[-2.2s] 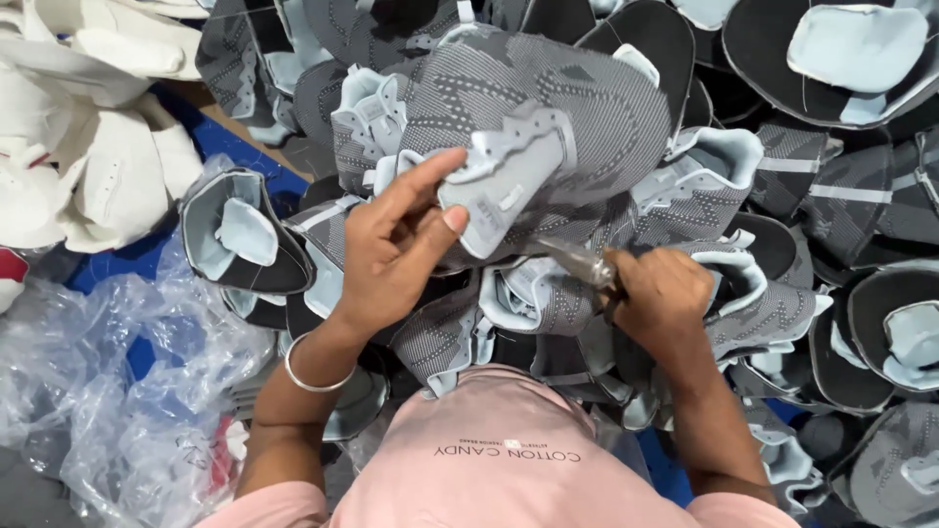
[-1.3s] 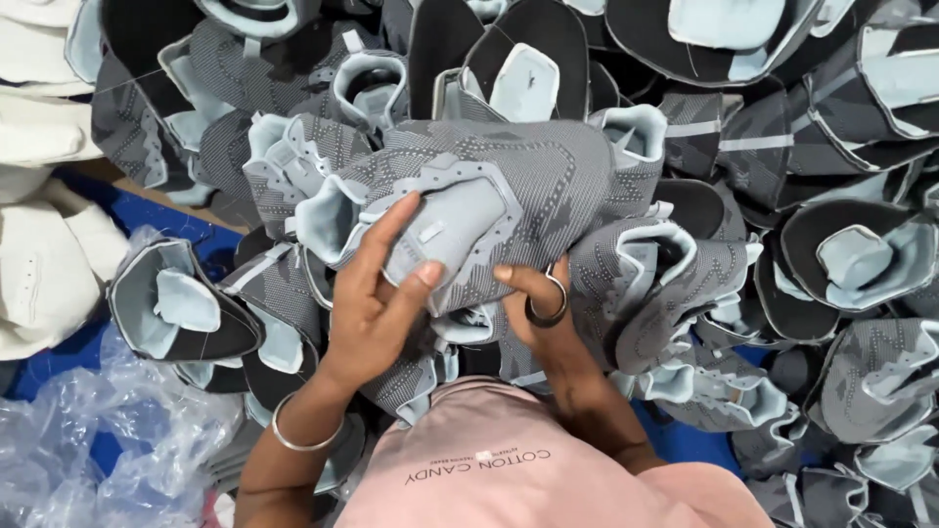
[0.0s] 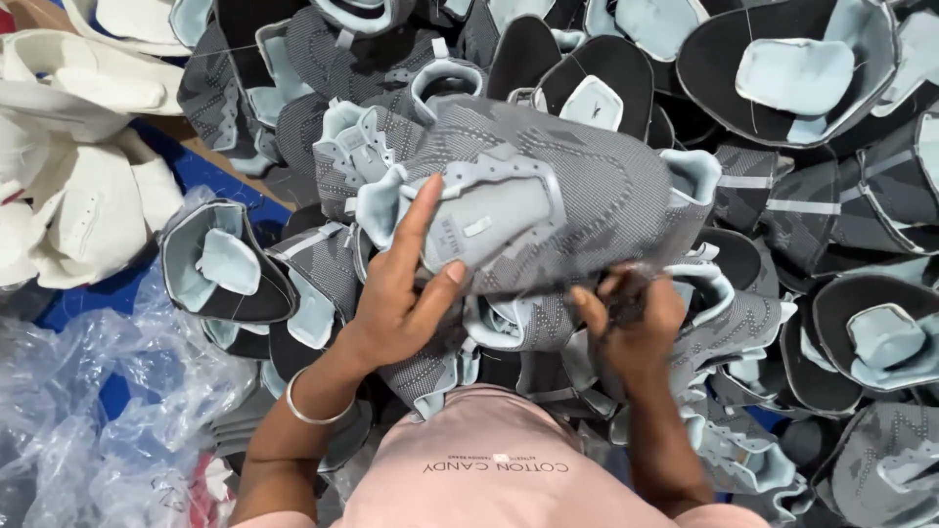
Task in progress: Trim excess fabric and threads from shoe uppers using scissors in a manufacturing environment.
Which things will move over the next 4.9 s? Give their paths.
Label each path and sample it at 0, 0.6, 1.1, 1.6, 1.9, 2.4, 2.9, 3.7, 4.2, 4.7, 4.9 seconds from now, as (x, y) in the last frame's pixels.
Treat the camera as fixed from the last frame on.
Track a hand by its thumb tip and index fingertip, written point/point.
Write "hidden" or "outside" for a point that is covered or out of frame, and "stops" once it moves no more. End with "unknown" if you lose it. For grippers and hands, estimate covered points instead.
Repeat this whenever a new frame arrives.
metal scissors: (628, 290) (605, 301) (571, 328) (615, 278) (662, 250) (662, 246) (666, 215) (646, 222) (618, 266) (560, 321) (565, 322)
grey knit shoe upper: (528, 205) (524, 223) (511, 218) (485, 208) (480, 195) (478, 193) (514, 210) (506, 210) (494, 213) (477, 218) (474, 220)
left hand: (457, 260)/(429, 174) (467, 263)/(501, 222) (526, 347)/(519, 243) (501, 301)/(486, 228) (408, 290)/(441, 272) (459, 317)/(453, 215) (460, 291)/(461, 278) (489, 246)/(485, 242) (474, 258)/(465, 220) (446, 271)/(437, 256) (445, 273)/(433, 255)
right hand: (567, 296)/(601, 280) (564, 274)/(563, 220) (536, 287)/(544, 241) (552, 329)/(529, 271) (576, 299)/(612, 223) (576, 260)/(608, 220) (592, 249)/(594, 233) (578, 251)/(581, 231) (564, 294)/(580, 288) (558, 370)/(575, 316) (566, 379)/(572, 321)

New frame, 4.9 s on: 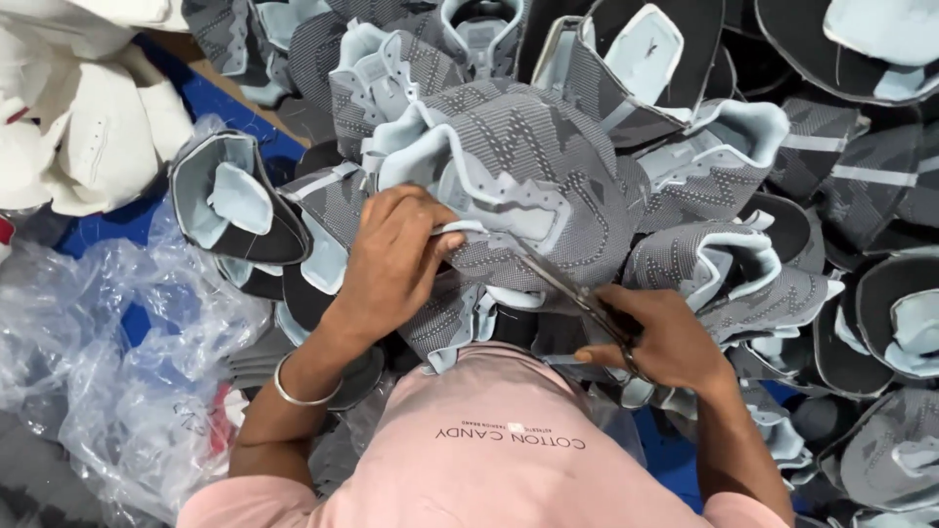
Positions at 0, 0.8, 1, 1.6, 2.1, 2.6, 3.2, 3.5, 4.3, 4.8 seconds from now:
metal scissors: (584, 299) (605, 284) (719, 243) (626, 220) (619, 217) (691, 156) (592, 100) (545, 100) (561, 112) (550, 123)
grey knit shoe upper: (499, 183) (516, 172) (433, 178) (431, 121) (525, 241) (444, 114) (443, 27) (453, 31) (451, 18) (443, 27)
left hand: (463, 240)/(452, 220) (458, 230)/(442, 214) (380, 175)/(386, 167) (439, 235)/(461, 223) (454, 257)/(440, 176) (317, 136)/(329, 96) (366, 125)/(377, 124) (366, 118)/(376, 108) (381, 122)/(382, 113) (378, 142)/(376, 126)
right hand: (580, 359)/(591, 298) (566, 300)/(589, 275) (649, 264)/(660, 247) (573, 276)/(582, 238) (564, 255)/(585, 230) (613, 184)/(640, 163) (547, 141)/(565, 117) (514, 118)/(517, 114) (536, 127)/(532, 122) (532, 137)/(529, 137)

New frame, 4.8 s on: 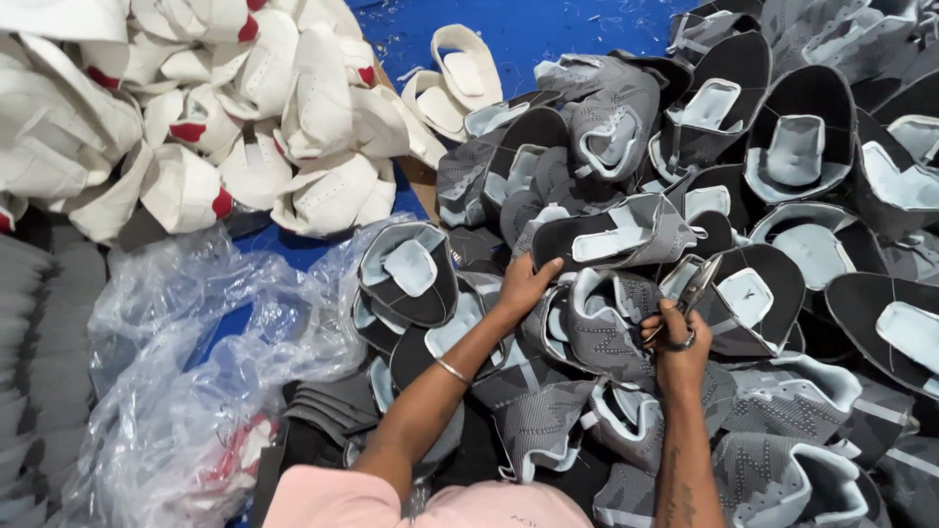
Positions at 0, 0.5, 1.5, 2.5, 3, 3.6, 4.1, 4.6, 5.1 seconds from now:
metal scissors: (685, 302) (698, 287) (720, 318) (704, 322) (714, 327) (728, 331) (697, 337) (700, 341) (718, 375)
grey knit shoe upper: (612, 235) (604, 229) hidden outside stops
grey knit shoe upper: (638, 237) (638, 237) (638, 237) (638, 237) (631, 241) (683, 192) (722, 207) stops
grey knit shoe upper: (745, 301) (745, 301) (745, 301) (745, 301) (745, 301) (745, 301) (745, 301) (745, 301) (693, 214)
right hand: (671, 303)/(662, 307) (676, 296)/(665, 297) (694, 314)/(687, 312) (674, 333)/(665, 325) (690, 332)/(679, 325) (686, 352)/(687, 334) (669, 349)/(665, 340) (668, 355)/(667, 347) (667, 390)/(675, 368)

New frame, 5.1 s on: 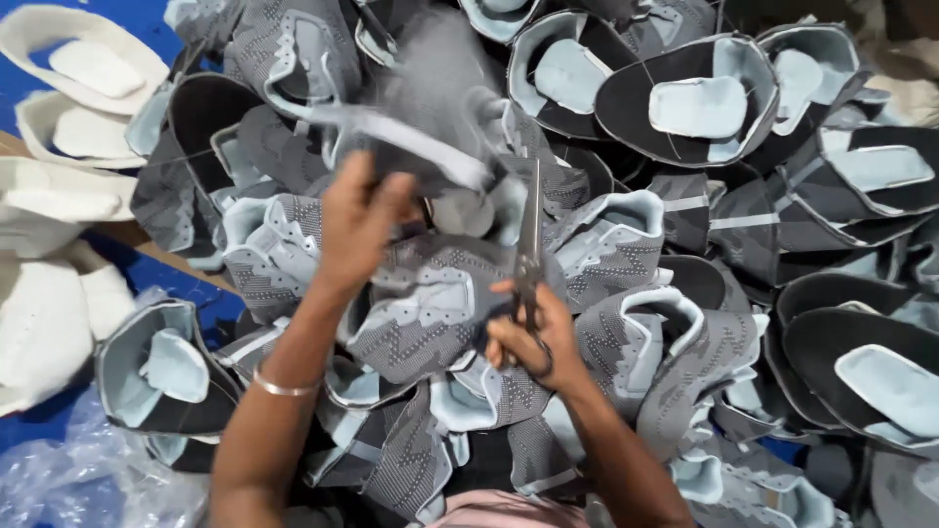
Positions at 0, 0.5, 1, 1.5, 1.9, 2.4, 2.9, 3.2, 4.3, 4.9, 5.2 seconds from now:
metal scissors: (527, 271) (459, 306) (444, 280) (466, 275) (458, 258) (523, 267) (498, 293) (593, 351) (502, 407) (490, 407) (487, 404)
grey knit shoe upper: (425, 117) (312, 160) (271, 136) (259, 208) (73, 266) (427, 273) (406, 298) (435, 301) (425, 299) stops
left hand: (414, 187)/(402, 184) (206, 213)/(258, 181) (153, 233)/(185, 212) (151, 307)/(179, 291) (57, 392)/(88, 319) (280, 244)/(262, 225) (441, 321)/(443, 304) (445, 314)/(448, 304) (436, 328)/(434, 317) (410, 284)/(385, 244) (396, 307)/(395, 270)
right hand: (496, 320)/(494, 290) (511, 318)/(435, 344) (480, 282)/(418, 315) (473, 299)/(448, 312) (475, 267)/(448, 284) (476, 314)/(467, 277) (471, 353)/(465, 314) (582, 383)/(551, 367) (547, 425)/(494, 460) (509, 446)/(471, 448) (503, 451)/(468, 447)

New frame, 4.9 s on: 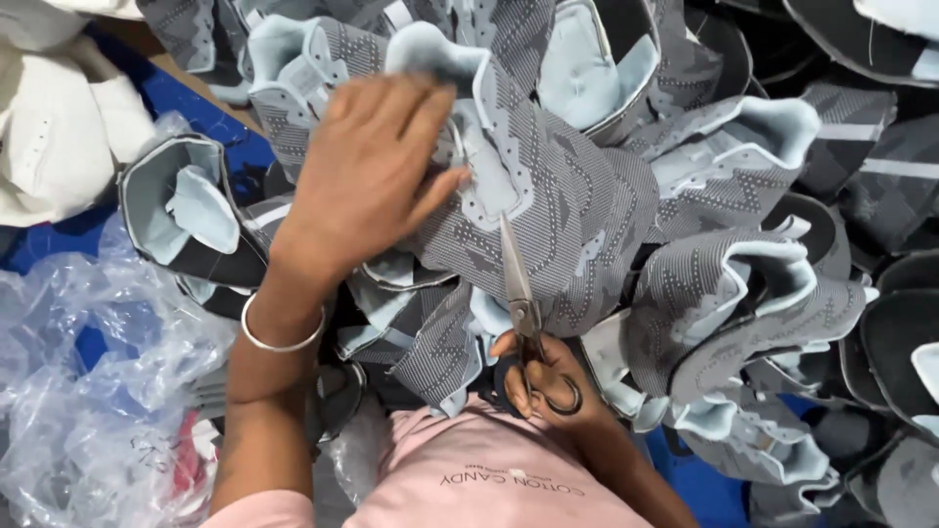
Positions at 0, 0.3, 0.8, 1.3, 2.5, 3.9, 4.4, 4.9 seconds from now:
metal scissors: (524, 315) (522, 313) (486, 315) (513, 306) (581, 297) (556, 291) (612, 352) (548, 284)
grey knit shoe upper: (477, 169) (463, 169) (465, 179) (459, 186) (445, 200) (472, 216) (508, 165) (538, 178)
left hand: (463, 169)/(437, 103) (438, 192)/(445, 141) (421, 204)/(404, 135) (418, 223)/(390, 160) (418, 231)/(394, 163) (478, 224)/(489, 168) (399, 184)/(391, 161) (470, 247)/(469, 205)
right hand: (538, 366)/(494, 349) (531, 369)/(490, 348) (458, 382)/(499, 324) (484, 345)/(509, 309) (511, 321)/(533, 304) (539, 312)/(562, 298) (563, 344)/(606, 329) (534, 304)/(571, 280)

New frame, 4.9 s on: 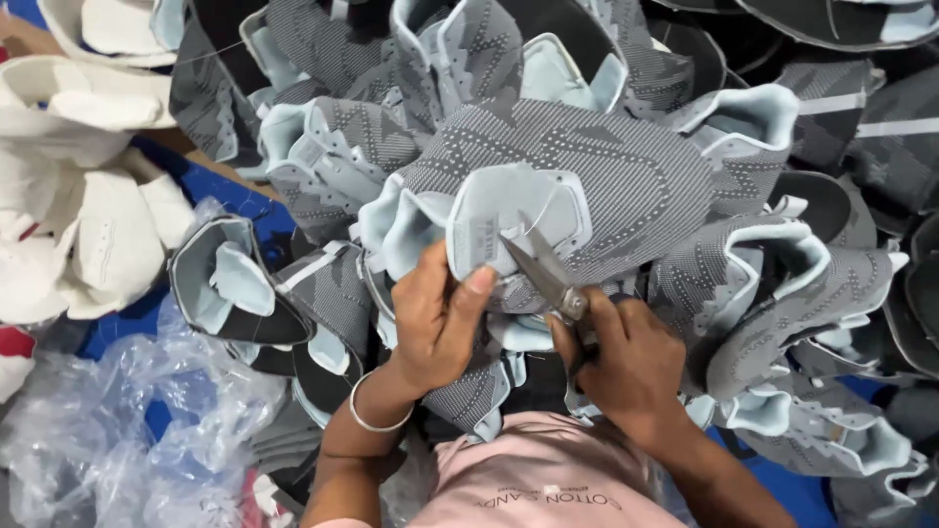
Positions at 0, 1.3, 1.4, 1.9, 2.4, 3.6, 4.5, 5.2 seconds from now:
metal scissors: (569, 302) (559, 339) (547, 342) (563, 364) (599, 320) (615, 298) (610, 283) (619, 277)
grey knit shoe upper: (536, 205) (565, 213) (564, 219) (564, 219) (560, 216) (554, 222) (523, 228) (529, 229)
left hand: (480, 276)/(477, 238) (463, 270)/(457, 236) (460, 268)/(458, 240) (465, 283)/(451, 244) (490, 281)/(487, 238) (491, 234)/(503, 240) (493, 228)/(517, 244) (492, 230)/(516, 240)
right hand: (558, 323)/(590, 295) (624, 398)/(537, 392) (612, 405)/(533, 392) (561, 438)/(544, 384) (573, 351)/(620, 319) (599, 325)/(652, 303) (605, 301)/(650, 271) (617, 294)/(660, 262)

